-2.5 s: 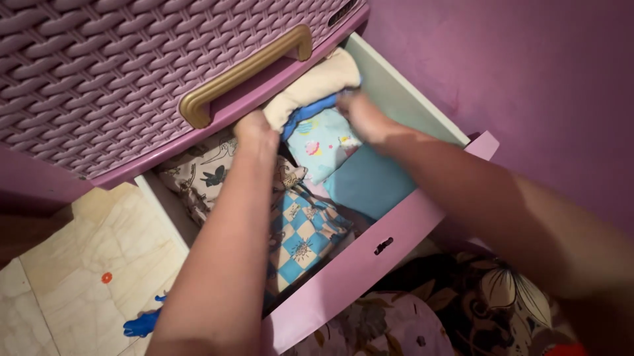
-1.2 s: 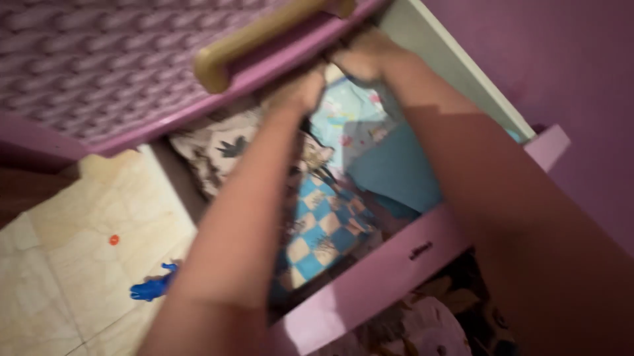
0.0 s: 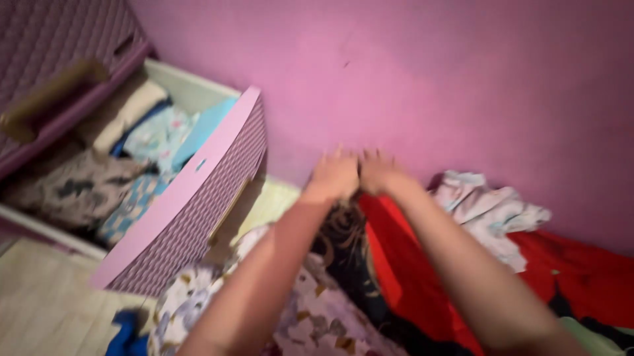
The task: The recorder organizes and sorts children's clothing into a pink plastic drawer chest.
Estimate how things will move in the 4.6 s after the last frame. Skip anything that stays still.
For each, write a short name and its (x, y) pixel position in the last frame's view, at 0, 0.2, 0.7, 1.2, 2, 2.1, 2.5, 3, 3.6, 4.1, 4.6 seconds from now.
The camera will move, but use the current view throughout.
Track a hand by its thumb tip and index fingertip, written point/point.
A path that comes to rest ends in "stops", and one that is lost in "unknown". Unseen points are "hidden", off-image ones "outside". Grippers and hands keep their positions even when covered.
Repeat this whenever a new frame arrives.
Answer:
pale pink printed shorts: (480, 216) (480, 216) (480, 216) (466, 225) (483, 174) (477, 166) (420, 128) (446, 96) (433, 169) (376, 212) (392, 215)
pale pink printed shirt: (510, 210) (510, 210) (510, 210) (506, 204) (442, 145) (463, 174) stops
left hand: (355, 175)/(355, 158) (383, 193)/(387, 170) (427, 225)/(431, 197) (457, 222)/(445, 207) (411, 141)/(360, 121) (432, 155)/(386, 119) (442, 106)/(436, 98) (445, 136)/(426, 79) (419, 123)/(397, 139) (368, 200)/(360, 166) (372, 206)/(342, 200)
right hand: (358, 183)/(356, 153) (390, 194)/(388, 170) (432, 229)/(433, 207) (473, 230)/(506, 216) (529, 133)/(501, 142) (523, 127)/(500, 140) (441, 154)/(452, 92) (471, 75)/(466, 57) (490, 151)/(491, 146) (374, 194)/(383, 174) (442, 212)/(456, 194)

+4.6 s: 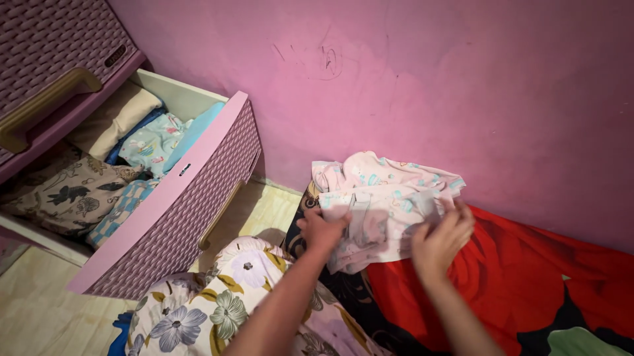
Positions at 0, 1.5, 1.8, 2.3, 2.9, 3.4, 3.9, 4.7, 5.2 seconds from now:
pale pink printed shorts: (376, 225) (350, 139) (340, 146) (354, 147) (379, 243) (367, 219) (370, 224) (132, 123) (131, 146)
left hand: (350, 218)/(320, 212) (320, 115)/(324, 90) (340, 115)/(334, 80) (318, 86)/(310, 83) (340, 239)/(341, 235) (380, 231)/(383, 203) (362, 217)/(357, 223) (118, 134)/(141, 128) (151, 165)/(145, 171)
right hand: (422, 224)/(435, 205) (418, 120)/(415, 114) (361, 131)/(366, 100) (405, 92)/(407, 90) (415, 242)/(410, 219) (381, 230)/(386, 196) (387, 224)/(395, 223) (161, 114)/(164, 98) (178, 156)/(184, 136)

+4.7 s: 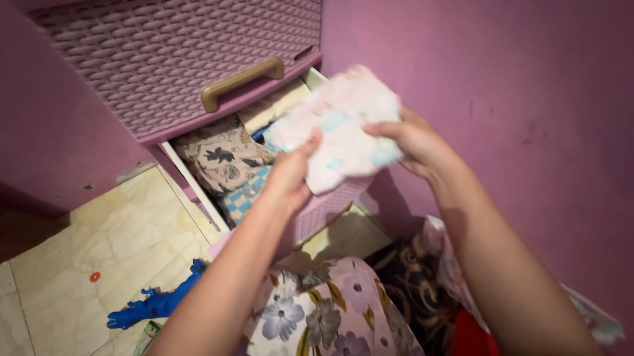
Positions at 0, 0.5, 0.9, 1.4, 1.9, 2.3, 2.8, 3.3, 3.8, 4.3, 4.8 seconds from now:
pale pink printed shorts: (342, 129) (288, 129) (288, 124) (286, 127) (300, 119) stops
pale pink printed shirt: (461, 277) (461, 277) (461, 277) (461, 277) (461, 277) (461, 277) (461, 277) (565, 297) outside outside (570, 352)
left hand: (322, 131)/(332, 130) (287, 148)/(277, 150) (290, 145)/(263, 135) (321, 141)/(316, 118) (346, 152)/(352, 129) (432, 191)/(445, 167) (483, 294)/(499, 263) (468, 281)/(481, 265) (551, 310)/(545, 283) (482, 271)/(473, 237) (431, 292)/(425, 263)
right hand: (367, 129)/(364, 111) (321, 155)/(331, 137) (323, 177)/(332, 123) (333, 183)/(340, 174) (355, 142)/(357, 119) (445, 189)/(455, 160) (490, 292)/(518, 260) (503, 322)/(520, 282) (631, 333)/(616, 317) outside outside

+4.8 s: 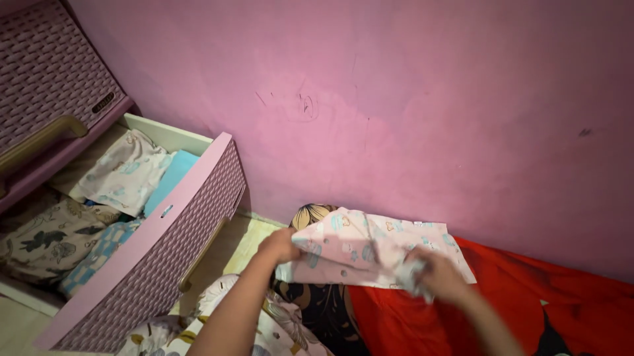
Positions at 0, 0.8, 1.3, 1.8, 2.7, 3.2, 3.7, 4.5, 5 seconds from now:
pale pink printed shirt: (374, 249) (380, 238) (398, 238) (412, 234) (374, 222) (85, 192) (107, 183) (75, 179) (32, 185)
left hand: (305, 260)/(297, 239) (305, 225)/(294, 199) (365, 230)/(333, 214) (397, 232)/(382, 222) (353, 218)/(347, 211) (60, 193)/(96, 186) (128, 190)/(131, 189) (132, 225)/(109, 203) (165, 222)/(145, 203)
right hand: (417, 280)/(409, 259) (336, 256)/(357, 220) (376, 248)/(375, 241) (389, 258)/(412, 238) (390, 226)/(383, 224) (133, 177)/(131, 160) (128, 175)/(126, 155) (133, 218)/(109, 195) (158, 204)/(158, 200)

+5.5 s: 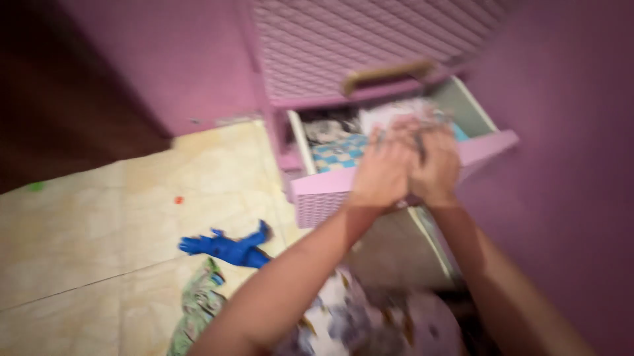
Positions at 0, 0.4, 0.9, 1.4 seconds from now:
pink plastic drawer: (406, 168) (383, 144) (386, 140) (382, 131)
left hand: (412, 177)/(414, 144) (383, 141)/(387, 104) (382, 135)/(387, 97) (377, 129)/(389, 93)
right hand: (411, 146)/(418, 122) (388, 127)/(397, 90) (389, 119)/(396, 85) (385, 108)/(401, 77)

